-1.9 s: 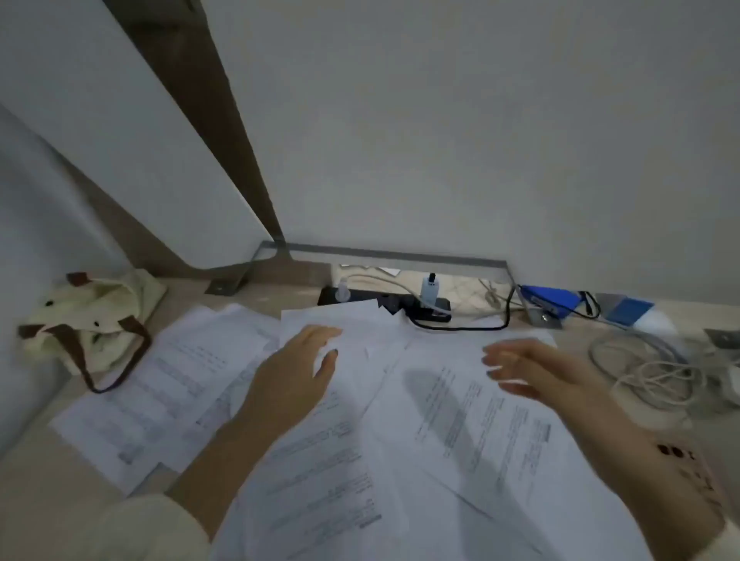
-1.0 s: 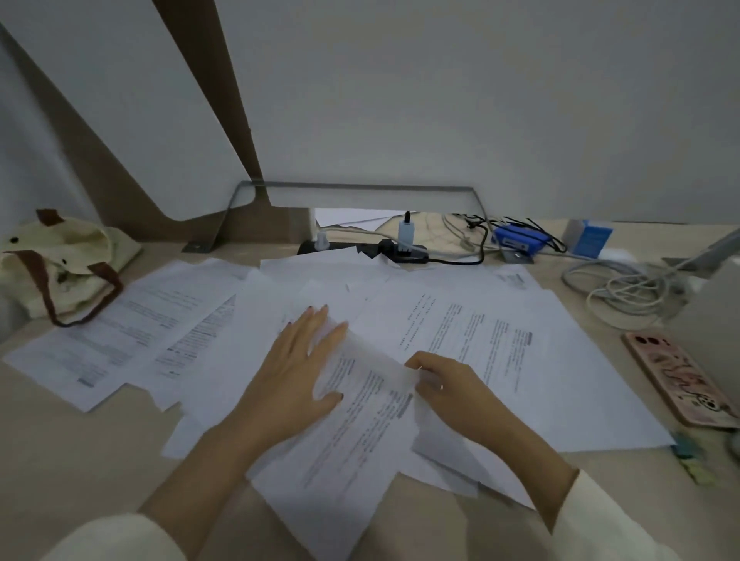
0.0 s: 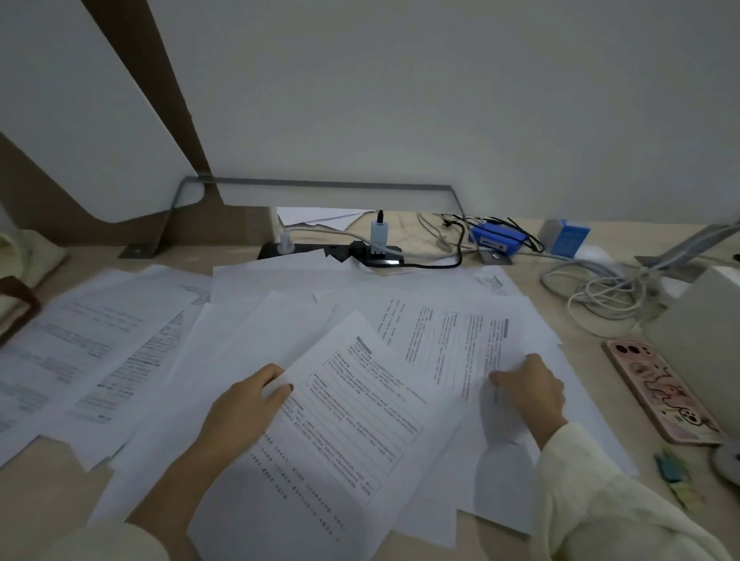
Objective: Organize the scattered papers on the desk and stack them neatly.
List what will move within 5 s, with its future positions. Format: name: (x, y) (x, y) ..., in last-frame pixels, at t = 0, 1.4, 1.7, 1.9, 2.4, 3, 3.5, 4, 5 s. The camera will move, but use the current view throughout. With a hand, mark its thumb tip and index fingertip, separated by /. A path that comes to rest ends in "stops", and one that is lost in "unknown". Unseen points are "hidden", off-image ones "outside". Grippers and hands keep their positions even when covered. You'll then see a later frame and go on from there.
printed sheet with text boxes: (324, 440) (241, 507) outside outside outside outside outside outside outside
printed sheet with text boxes: (445, 347) (373, 331) (317, 387) (317, 393) (288, 392) (251, 393) (210, 394) hidden hidden
densely printed sheet: hidden (443, 446) (438, 473) (448, 456) (410, 406) (310, 343) (301, 402) (259, 429) (263, 424)
printed sheet with text boxes: hidden hidden hidden hidden hidden hidden (402, 392) (402, 392) (435, 323)
left hand: (291, 379)/(290, 393) (185, 428)/(193, 409) (192, 383)/(203, 381) (182, 388)/(191, 404) (171, 411)/(181, 396) (184, 464)/(202, 457) (162, 456)/(178, 451) (205, 455)/(216, 435) (195, 456)/(203, 428)
right hand: (495, 375)/(518, 374) (476, 324)/(462, 318) (423, 341)/(408, 346) (419, 336)/(415, 351) (423, 421)/(417, 411) (403, 385)/(360, 376) (364, 478)/(346, 441) (362, 514)/(312, 479) (499, 338)/(490, 322)

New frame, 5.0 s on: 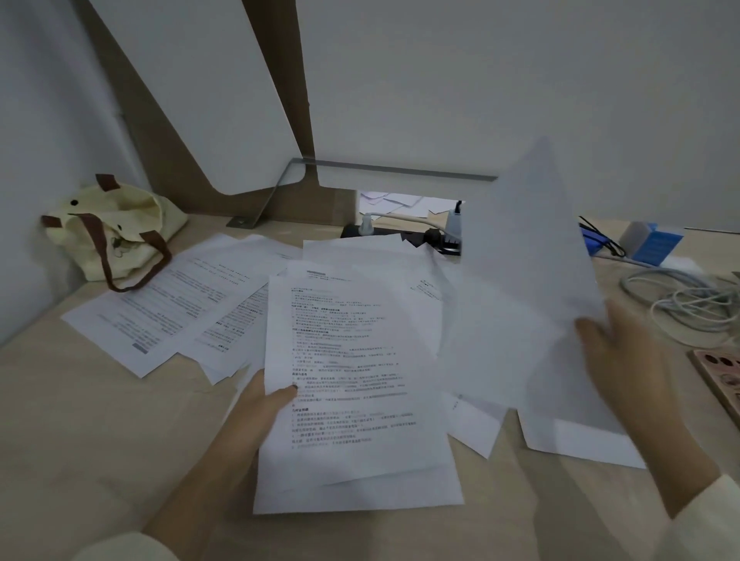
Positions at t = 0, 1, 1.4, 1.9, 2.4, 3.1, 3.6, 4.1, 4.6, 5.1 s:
printed sheet with text boxes: (364, 495) (354, 529) (365, 515) (376, 512) (380, 515) (391, 523) hidden hidden hidden hidden
densely printed sheet: (353, 370) (335, 300) (363, 275) (386, 295) (392, 295) (371, 294) hidden hidden hidden hidden
printed sheet with text boxes: (526, 295) (392, 379) (424, 392) (433, 397) (435, 396) (430, 416) (454, 506) hidden hidden hidden
densely printed sheet: (578, 434) (578, 434) (578, 434) (613, 374) (709, 367) (500, 341) (433, 396) (417, 395) stops
printed sheet with text boxes: hidden hidden hidden hidden hidden hidden (516, 300) (516, 300) (519, 300) (612, 264)
left hand: (299, 385)/(305, 365) (338, 400)/(342, 378) (362, 383)/(371, 364) (369, 384)/(365, 362) (369, 384)/(365, 360) (368, 373)/(378, 363) (376, 376)/(376, 350) (356, 372)/(348, 345) stops
right hand: (589, 314)/(579, 302) (371, 415)/(358, 396) (538, 443)/(568, 373) (613, 439)/(593, 404) outside (590, 405)/(574, 398) (526, 415)/(513, 411) (573, 323)/(560, 337) (539, 314)/(537, 312) (627, 298)/(619, 286)

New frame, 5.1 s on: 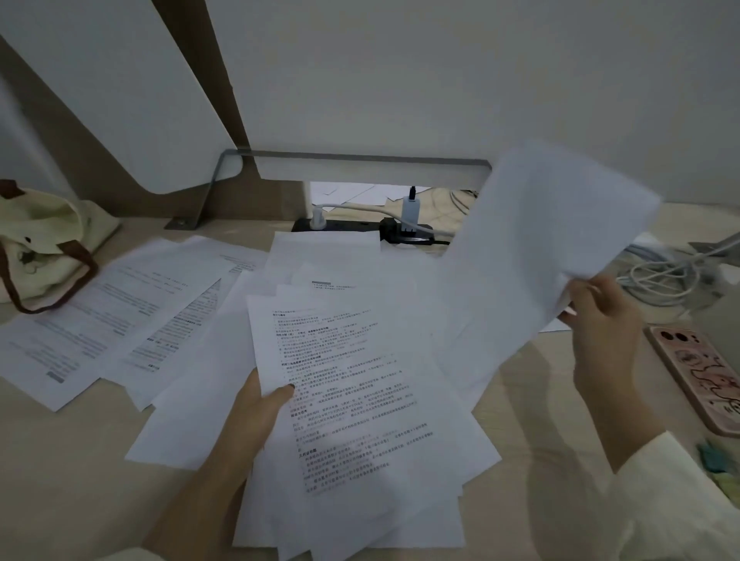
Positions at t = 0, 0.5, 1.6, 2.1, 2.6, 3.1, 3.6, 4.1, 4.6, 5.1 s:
densely printed sheet: (358, 405) (329, 413) (327, 420) (325, 427) (324, 427) (253, 419) hidden hidden hidden hidden
printed sheet with text boxes: (543, 254) (467, 185) (498, 289) (449, 346) (439, 269) (383, 416) (314, 433) (317, 431) stops
densely printed sheet: hidden hidden hidden (368, 398) (485, 392) (485, 392) (485, 392) (472, 373) (484, 361) (460, 344)
left hand: (296, 382)/(293, 352) (267, 374)/(266, 347) (258, 401)/(259, 376) (257, 400)/(259, 374) (259, 401)/(257, 373) (245, 400)/(248, 371) (254, 406)/(252, 379) (256, 406)/(254, 378) (257, 408)/(258, 380) (260, 410)/(261, 382)
right hand: (573, 284)/(563, 273) (616, 188)/(630, 188) (462, 312)/(441, 288) (425, 401)/(433, 358) (489, 305)/(471, 289) (449, 372)/(433, 361) (432, 367)/(438, 346) (525, 400)/(577, 391) (567, 391)/(575, 384) (520, 391)/(517, 382)

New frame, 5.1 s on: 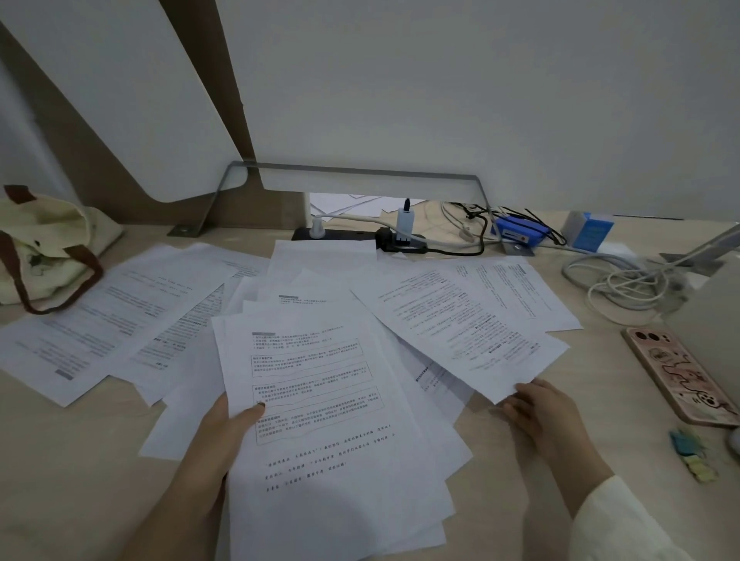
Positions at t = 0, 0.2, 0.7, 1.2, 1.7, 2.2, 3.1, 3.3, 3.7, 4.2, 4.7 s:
printed sheet with text boxes: (327, 422) (326, 422) (328, 433) (274, 375) (261, 334) (318, 314) (325, 314) hidden hidden hidden hidden
densely printed sheet: (462, 324) (478, 312) (390, 359) (348, 379) (350, 374) (432, 330) (463, 366) (459, 400) (367, 401) hidden hidden
printed sheet with text boxes: (520, 289) (520, 289) (520, 289) (520, 289) (520, 289) (501, 283) (591, 185) (584, 225) (454, 400) (439, 379) (471, 235)
left hand: (267, 403)/(268, 378) (266, 402)/(265, 378) (227, 359)/(270, 366) (276, 364)/(288, 359) (282, 376)/(275, 349) (341, 352)/(336, 329) (345, 353)/(342, 329) (344, 353)/(341, 331) (341, 351)/(334, 332) (378, 340)/(376, 306) (372, 243)/(364, 203)
right hand: (512, 385)/(508, 377) (527, 377)/(522, 370) (491, 403)/(498, 405) (427, 300)/(411, 289) (501, 320)/(533, 306) (522, 320)/(573, 308) (609, 219)/(612, 205) (613, 204)/(609, 180) (486, 328)/(482, 340) (467, 322)/(464, 319) (525, 242)/(527, 206)

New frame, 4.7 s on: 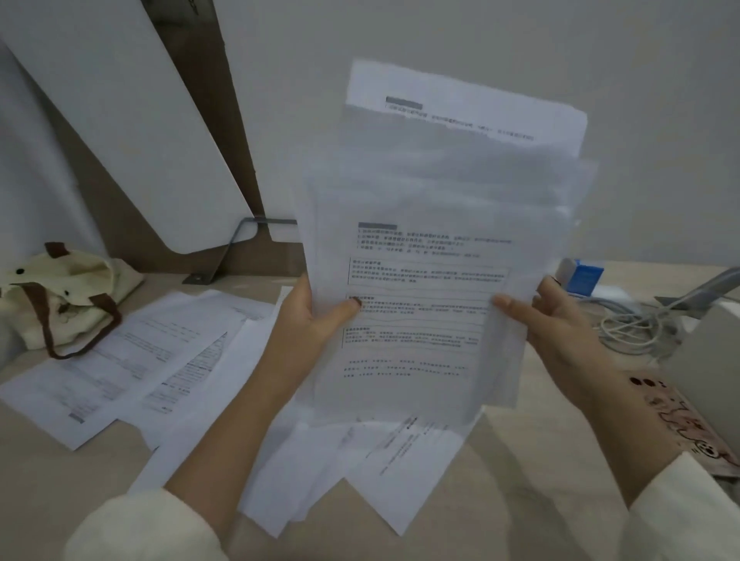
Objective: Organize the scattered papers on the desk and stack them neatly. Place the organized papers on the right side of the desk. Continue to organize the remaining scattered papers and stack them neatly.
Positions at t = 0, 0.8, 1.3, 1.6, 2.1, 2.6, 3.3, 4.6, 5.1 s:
printed sheet with text boxes: (422, 301) (415, 337) (415, 331) (414, 338) (543, 445) (543, 473) stops
densely printed sheet: (214, 405) (214, 405) (214, 405) (214, 405) (214, 405) (214, 405) (272, 399) (228, 427) (240, 407)
densely printed sheet: hidden hidden hidden hidden hidden hidden hidden (304, 362) (323, 260)
left hand: (357, 297)/(351, 262) (354, 337)/(338, 304) (362, 358)/(354, 331) (364, 360)/(355, 343) (459, 406)/(475, 416) (454, 425)/(444, 412) (327, 460)/(292, 407) (141, 472)/(158, 439) (175, 466)/(189, 430)
right hand: (495, 295)/(494, 264) (468, 329)/(466, 309) (474, 353)/(468, 336) (481, 368)/(473, 366) (636, 450)/(617, 440) (619, 482)/(615, 448) (357, 417)/(351, 417) (304, 404)/(299, 413) (358, 282)/(349, 272)

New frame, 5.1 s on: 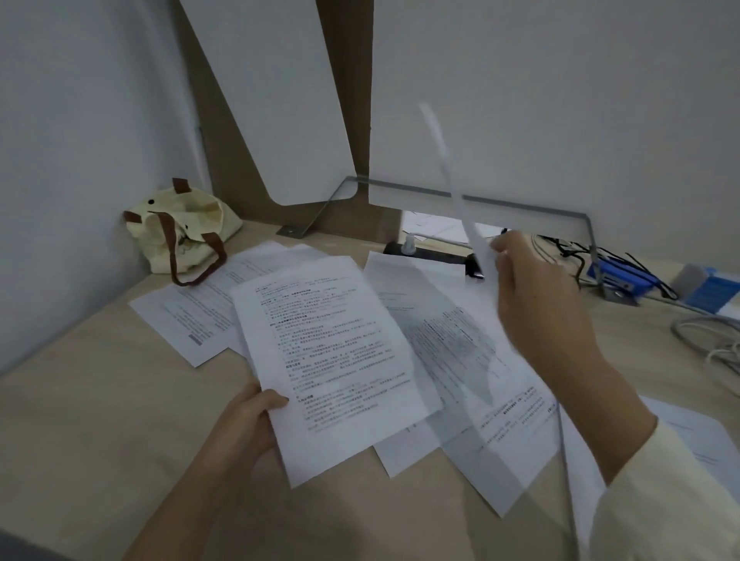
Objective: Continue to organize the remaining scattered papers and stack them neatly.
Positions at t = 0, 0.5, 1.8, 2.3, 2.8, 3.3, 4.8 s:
densely printed sheet: (335, 359) (312, 404) (263, 396) (205, 508) (255, 504) (254, 510) hidden
densely printed sheet: (468, 226) (385, 373) (353, 414) (298, 394) (322, 401) (324, 403) (396, 410)
densely printed sheet: (451, 341) (451, 341) (455, 335) (452, 318) (393, 342) (409, 295) (310, 418)
left hand: (289, 400)/(300, 371) (337, 443)/(354, 418) (296, 415)/(293, 392) (232, 403)/(235, 382) (263, 406)/(269, 388) (266, 407)/(270, 386) (245, 406)/(236, 381)
right hand: (507, 254)/(494, 242) (371, 410)/(360, 394) (457, 380)/(462, 399) (498, 339)/(489, 341) (432, 355)/(430, 351) (473, 295)/(467, 285) (437, 399)/(450, 351)

